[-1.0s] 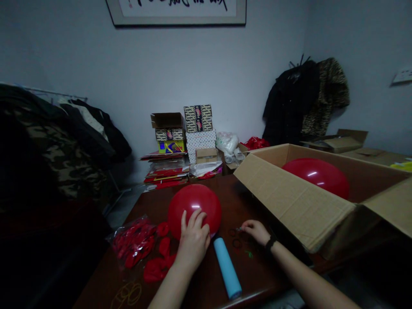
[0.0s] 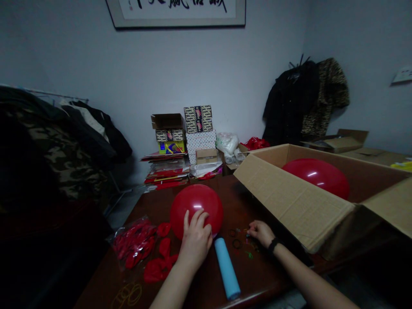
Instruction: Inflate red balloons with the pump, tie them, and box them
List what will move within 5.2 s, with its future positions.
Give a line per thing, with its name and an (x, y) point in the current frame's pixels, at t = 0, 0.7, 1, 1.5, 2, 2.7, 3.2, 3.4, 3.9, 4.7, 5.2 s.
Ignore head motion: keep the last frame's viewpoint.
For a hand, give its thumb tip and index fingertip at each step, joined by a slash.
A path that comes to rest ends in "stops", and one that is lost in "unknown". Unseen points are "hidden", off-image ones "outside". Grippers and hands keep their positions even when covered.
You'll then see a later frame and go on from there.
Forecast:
inflated red balloon: (196, 213) (204, 208) (175, 214) (173, 212) (179, 203) (195, 232) (196, 225) (194, 220) (197, 235) (181, 214) (205, 232)
small rubber band: (246, 232) hidden hidden hidden (197, 212) hidden hidden hidden hidden hidden hidden
left hand: (211, 232)/(212, 232) (208, 225)/(209, 225) (197, 218)/(198, 216) (194, 220)/(195, 219) (189, 220)/(193, 221) (195, 221)/(200, 222) (198, 222)/(202, 220) (199, 223)/(204, 219) (197, 222)/(200, 223) (203, 226)/(206, 225) (202, 222)/(209, 221)
right hand: (247, 230)/(252, 234) (221, 215)/(220, 217) (198, 209)/(196, 211) (195, 211)/(195, 212) (205, 210)/(203, 213) (209, 216)/(207, 219) (205, 224)/(200, 209) (204, 219)/(200, 219) (210, 228)/(209, 231) (213, 223)/(210, 219) (205, 225)/(201, 219)

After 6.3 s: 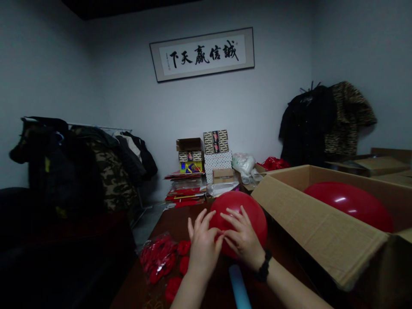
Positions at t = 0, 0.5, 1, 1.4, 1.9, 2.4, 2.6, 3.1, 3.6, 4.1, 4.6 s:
inflated red balloon: (238, 225) (238, 231) (231, 226) (222, 230) (220, 236) (222, 242) (226, 231) (222, 257) (220, 262) (214, 260) (212, 253)
left hand: (219, 234)/(222, 236) (218, 236)/(223, 239) (219, 241)/(220, 243) (204, 227)/(205, 229) (215, 229)/(218, 225) (220, 237)/(223, 229) (220, 237)/(225, 232) (221, 236)/(227, 233) stops

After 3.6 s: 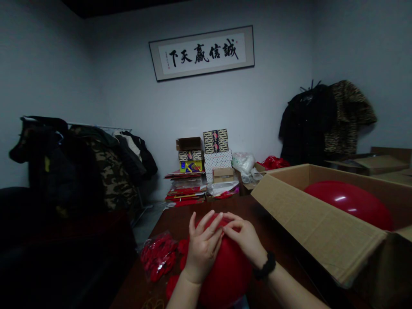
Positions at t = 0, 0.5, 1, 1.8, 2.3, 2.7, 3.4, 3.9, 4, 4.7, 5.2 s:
inflated red balloon: (220, 260) (214, 258) (212, 251) (226, 267) (219, 262) (222, 257) (215, 259) (228, 258) (227, 258) (222, 236) (236, 229)
left hand: (222, 234)/(229, 229) (224, 236)/(229, 232) (222, 234)/(228, 230) (223, 235)/(228, 234) (217, 233)/(222, 233) (221, 233)/(225, 233) (225, 236)/(228, 238) (219, 232)/(224, 231) (218, 231)/(222, 231) (220, 231)/(222, 230) (215, 229)/(219, 231)
right hand: (223, 228)/(223, 233) (224, 233)/(225, 235) (221, 234)/(223, 233) (224, 232)/(226, 235) (231, 238)/(236, 238) (232, 215)/(234, 218) (235, 210)/(230, 211) (224, 238)/(222, 224) (223, 239)/(220, 227) (226, 233)/(223, 230) (226, 233)/(221, 232)

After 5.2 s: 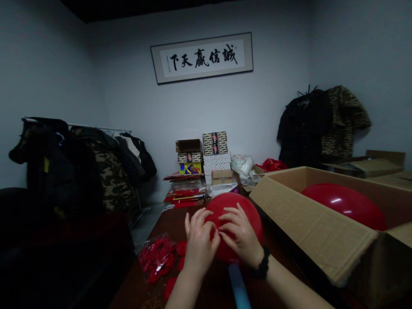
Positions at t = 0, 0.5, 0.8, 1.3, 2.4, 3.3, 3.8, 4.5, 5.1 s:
inflated red balloon: (234, 228) (217, 242) (221, 260) (228, 232) (298, 182) (290, 169) (288, 166) (293, 169) (296, 166)
left hand: (214, 229)/(217, 231) (218, 231)/(222, 226) (217, 229)/(222, 227) (240, 215)/(243, 214) (319, 205)/(325, 198) unknown
right hand: (224, 233)/(220, 231) (225, 229)/(221, 229) (222, 237)/(219, 225) (245, 215)/(240, 214) (335, 200)/(330, 199) (335, 185)/(331, 186) (329, 176)/(327, 178) (335, 174)/(332, 172) (316, 178)/(307, 165)

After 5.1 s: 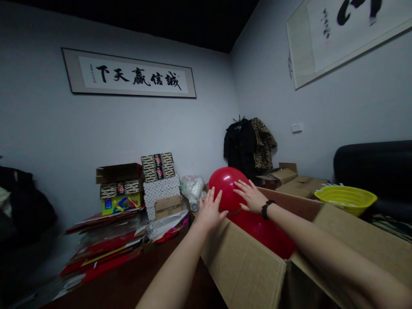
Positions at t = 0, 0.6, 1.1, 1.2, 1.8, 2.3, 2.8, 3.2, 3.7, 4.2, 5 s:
inflated red balloon: (229, 190) (234, 189) (244, 192) stops
left hand: (226, 212)/(222, 191) (224, 226)/(220, 203) (216, 235)/(213, 211) (212, 242)/(210, 218) outside outside outside outside outside outside outside
right hand: (242, 204)/(233, 191) (239, 212)/(231, 199) (229, 215)/(224, 203) (222, 222)/(216, 210) outside outside outside outside outside outside outside

